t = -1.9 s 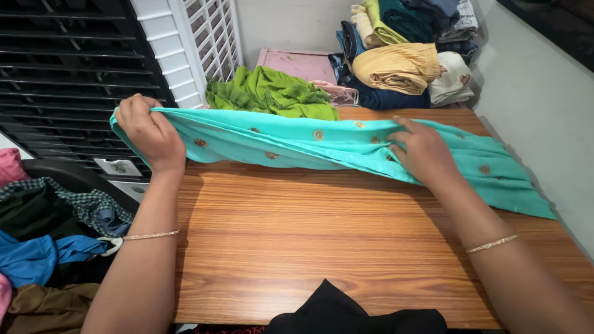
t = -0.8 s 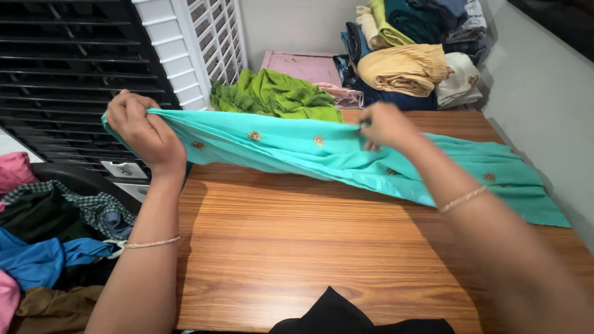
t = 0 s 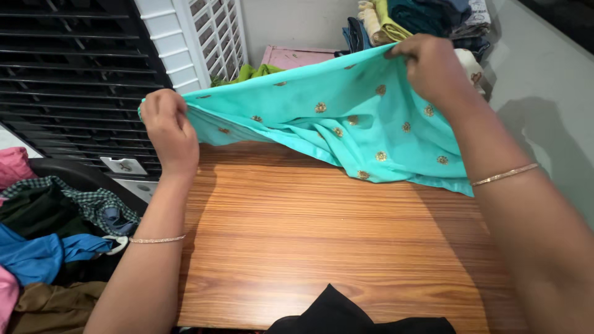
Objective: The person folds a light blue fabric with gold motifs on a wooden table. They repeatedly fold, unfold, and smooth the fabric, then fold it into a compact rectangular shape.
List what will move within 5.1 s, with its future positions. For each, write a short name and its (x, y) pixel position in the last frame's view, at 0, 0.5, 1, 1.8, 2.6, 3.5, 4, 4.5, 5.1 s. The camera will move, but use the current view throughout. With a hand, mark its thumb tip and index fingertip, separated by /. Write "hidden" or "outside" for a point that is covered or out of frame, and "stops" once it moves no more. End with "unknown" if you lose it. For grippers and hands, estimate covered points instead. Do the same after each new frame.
light blue fabric with gold motifs: (339, 121) (342, 132) (342, 149) (343, 132) (343, 133) (347, 148) (337, 140) (321, 108) (337, 138)
left hand: (179, 114)/(182, 107) (172, 119)/(182, 108) (169, 121)/(176, 121) (169, 119)/(175, 123) (162, 117)/(170, 121) (195, 117)/(190, 111) (172, 54)/(178, 56) (167, 15)/(165, 8) (208, 103)/(196, 112)
right hand: (409, 58)/(392, 54) (377, 110)/(379, 77) (356, 143)/(358, 123) (384, 89)/(384, 79) (380, 90)/(377, 81) (385, 98)/(388, 90) (401, 96)/(395, 83) (445, 16)/(448, 8) (432, 98)/(435, 103)

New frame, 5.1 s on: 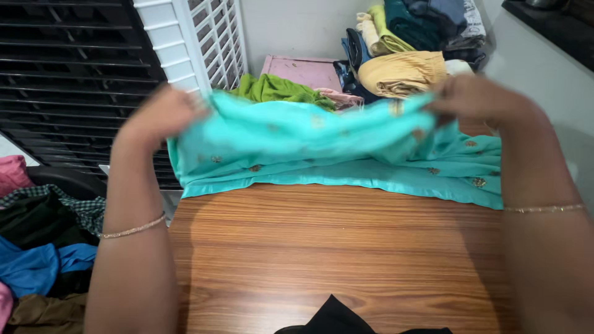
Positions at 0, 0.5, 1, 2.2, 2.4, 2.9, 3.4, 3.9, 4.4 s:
light blue fabric with gold motifs: (334, 147) (357, 179) (356, 180) (350, 166) (356, 174) (353, 170) (340, 157) (357, 175) (363, 167)
left hand: (208, 113)/(196, 122) (291, 149)/(287, 142) (309, 145)/(312, 134) (193, 82)/(206, 88) (278, 88)/(270, 80) (327, 106)/(326, 107) (182, 51)/(203, 71) (349, 110)/(359, 123) (351, 115)/(344, 97)
right hand: (426, 108)/(428, 113) (382, 131)/(383, 137) (361, 141)/(365, 131) (434, 127)/(442, 119) (404, 119)/(414, 112) (385, 123)/(373, 141) (426, 123)/(426, 113) (388, 125)/(397, 117) (453, 139)/(445, 114)

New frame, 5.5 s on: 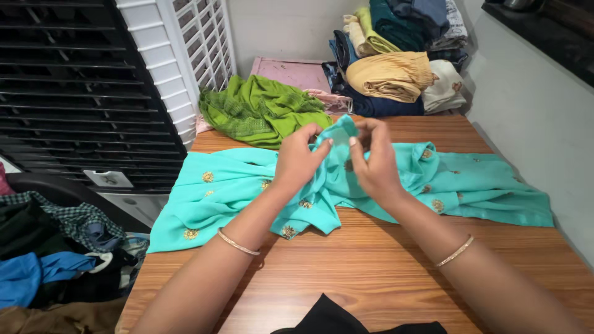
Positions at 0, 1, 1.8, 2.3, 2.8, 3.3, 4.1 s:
left hand: (331, 144)/(324, 138) (314, 133)/(318, 123) (328, 145)/(326, 139) (324, 177)/(317, 153) (302, 165)/(299, 169) (307, 156)/(308, 163) (334, 160)/(328, 145)
right hand: (352, 141)/(358, 127) (372, 128)/(364, 125) (343, 138)/(345, 152) (358, 134)/(349, 149) (348, 164)/(341, 155) (344, 169)/(335, 162) (332, 154)/(335, 153)

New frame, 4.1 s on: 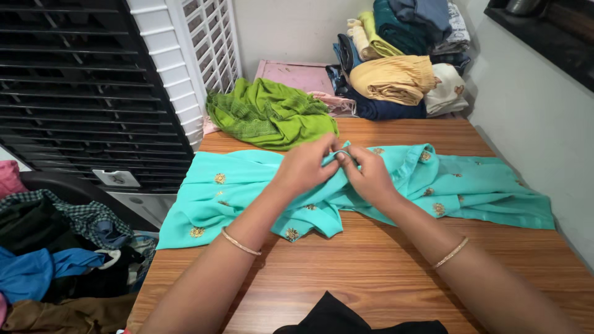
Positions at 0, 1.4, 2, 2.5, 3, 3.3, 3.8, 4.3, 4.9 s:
light blue fabric with gold motifs: (339, 190) (350, 178) (355, 170) (351, 175) (353, 175) (355, 168) (349, 160) (354, 179) (359, 182)
left hand: (340, 163)/(335, 148) (342, 142)/(326, 135) (244, 123)/(233, 129) (306, 108)/(312, 100) (325, 147)/(335, 127) (261, 146)/(257, 144) (310, 116)/(310, 100) (331, 133)/(329, 131) (358, 148)/(352, 148)
right hand: (338, 158)/(341, 157) (377, 131)/(383, 134) (492, 131)/(493, 139) (453, 103)/(442, 96) (382, 131)/(392, 132) (462, 124)/(467, 126) (488, 135)/(488, 149) (483, 144)/(484, 150) (408, 118)/(402, 107)

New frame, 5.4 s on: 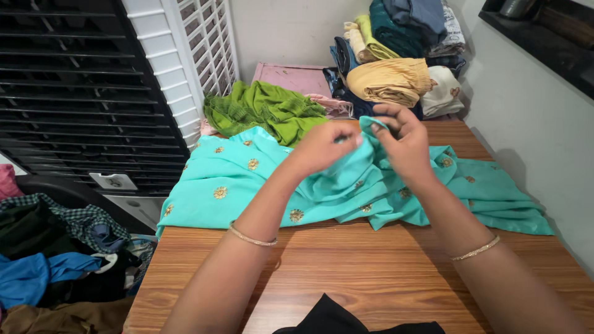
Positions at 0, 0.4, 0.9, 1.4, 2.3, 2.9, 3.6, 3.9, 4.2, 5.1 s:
light blue fabric with gold motifs: (353, 181) (356, 179) (356, 180) (353, 176) (339, 173) (341, 171) (337, 170) (334, 171) (333, 170) (318, 170)
left hand: (361, 141)/(357, 144) (376, 126)/(377, 119) (362, 127)/(361, 122) (297, 78)/(297, 77) (145, 67)/(146, 68) (147, 82)/(146, 81) (146, 85)/(145, 84) (148, 86)/(144, 83) (140, 86)/(142, 80) (113, 100)/(114, 88)
right hand: (376, 126)/(379, 110) (379, 122)/(376, 116) (371, 131)/(368, 122) (427, 132)/(428, 117) (451, 158)/(464, 130) (387, 141)/(386, 133) (418, 133)/(421, 136) (360, 144)/(363, 131) (379, 133)/(376, 126) (324, 182)/(325, 164)

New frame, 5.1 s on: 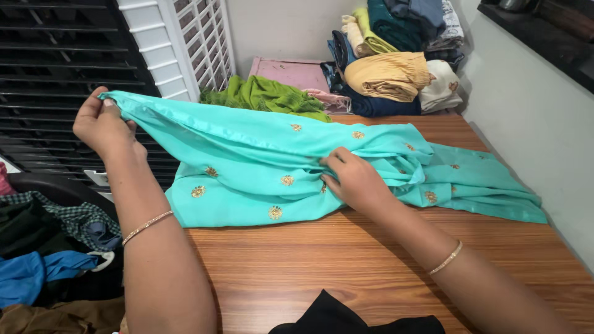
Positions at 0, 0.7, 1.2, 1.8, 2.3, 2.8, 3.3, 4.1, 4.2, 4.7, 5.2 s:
light blue fabric with gold motifs: (316, 167) (316, 170) (325, 168) (326, 157) (336, 177) (332, 175) (315, 158) (315, 160) (315, 160) (314, 160) (312, 163)
left hand: (108, 100)/(109, 88) (111, 103)/(112, 90) (135, 103)/(138, 96) (158, 76)/(157, 64) (347, 135)/(352, 107) (324, 107)/(326, 98) (224, 64)/(229, 56) (216, 73)/(225, 63) (218, 73)/(225, 63) (209, 72)/(216, 61) (194, 71)/(200, 64)
right hand: (321, 180)/(322, 161) (324, 170)/(324, 165) (367, 132)/(364, 125) (407, 106)/(410, 102) (358, 132)/(363, 128) (355, 137)/(362, 127) (315, 182)/(327, 161) (335, 166)/(342, 147) (336, 164)/(345, 146) (336, 161)/(337, 154) (336, 169)/(327, 163)

